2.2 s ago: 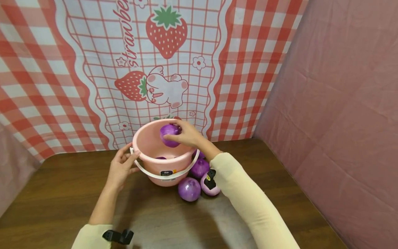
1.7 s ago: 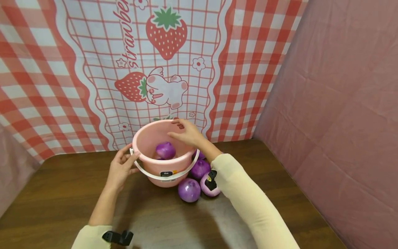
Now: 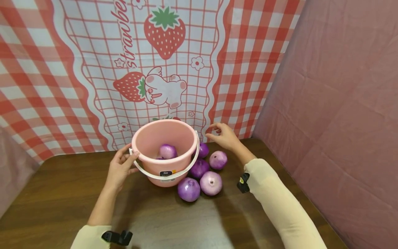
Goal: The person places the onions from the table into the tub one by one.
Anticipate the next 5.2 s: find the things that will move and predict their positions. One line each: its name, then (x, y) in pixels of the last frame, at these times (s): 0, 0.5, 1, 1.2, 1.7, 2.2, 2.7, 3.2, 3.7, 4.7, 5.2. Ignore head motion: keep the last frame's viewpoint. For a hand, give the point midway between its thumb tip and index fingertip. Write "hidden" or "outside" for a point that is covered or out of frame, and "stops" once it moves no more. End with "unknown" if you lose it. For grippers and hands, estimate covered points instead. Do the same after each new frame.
pale purple onion: (218, 160) (218, 160) (218, 160) (217, 160) (217, 159) (218, 159) (221, 157) (221, 153) (221, 148) (219, 137) (217, 132)
right hand: (211, 131) (218, 140) (221, 149) (221, 152) (222, 155) (222, 156) (225, 154) (225, 150) (226, 146) (223, 135) (220, 129)

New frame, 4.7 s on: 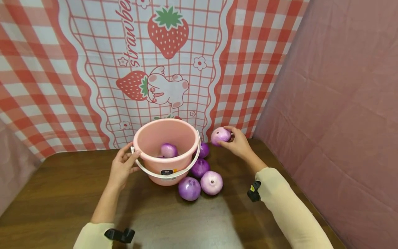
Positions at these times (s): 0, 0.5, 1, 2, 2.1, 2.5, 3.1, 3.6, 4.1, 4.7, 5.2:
pale purple onion: (221, 137) (219, 132) (215, 127) (209, 122) (207, 122) (203, 121) (197, 121) (191, 123) (182, 126) (174, 130) (166, 132)
right hand: (224, 135) (222, 129) (218, 125) (212, 120) (211, 120) (206, 119) (200, 119) (195, 120) (185, 123) (177, 128) (170, 129)

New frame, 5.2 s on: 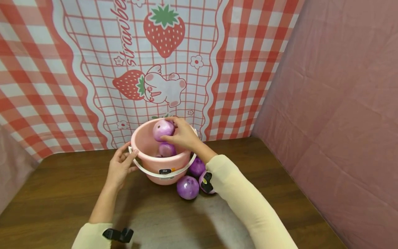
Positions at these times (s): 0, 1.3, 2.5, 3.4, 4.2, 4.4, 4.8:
pale purple onion: (164, 131) (157, 130) (153, 148) stops
right hand: (167, 128) (159, 128) (164, 128) (183, 120) (196, 124) (198, 126) (202, 127)

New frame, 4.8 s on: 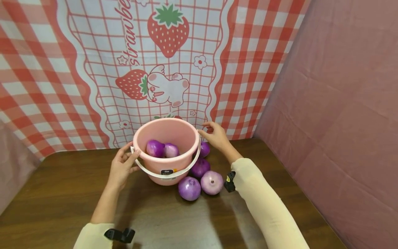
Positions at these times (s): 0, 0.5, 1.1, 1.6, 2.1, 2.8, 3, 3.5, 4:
right hand: (204, 128) (206, 131) (206, 142) (204, 146) (203, 147) (205, 148) (205, 148) (211, 145) (215, 145)

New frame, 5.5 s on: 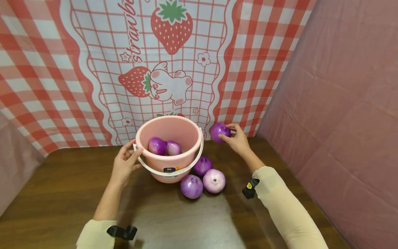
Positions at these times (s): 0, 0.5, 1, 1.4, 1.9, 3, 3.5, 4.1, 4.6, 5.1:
purple onion: (220, 133) (220, 128) (217, 124) (215, 120) (212, 118) (197, 119) (188, 119) (179, 121) (175, 121) (172, 123)
right hand: (226, 131) (226, 125) (224, 122) (221, 118) (219, 116) (204, 118) (195, 118) (186, 118) (181, 119) (179, 121)

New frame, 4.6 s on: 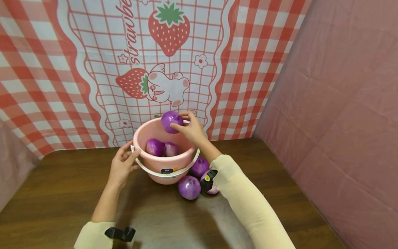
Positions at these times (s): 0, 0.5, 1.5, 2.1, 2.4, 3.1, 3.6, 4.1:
purple onion: (172, 122) (170, 124) (182, 144) stops
right hand: (179, 120) (177, 122) (179, 123) (182, 120) (186, 119) (198, 123) (206, 133) (211, 146)

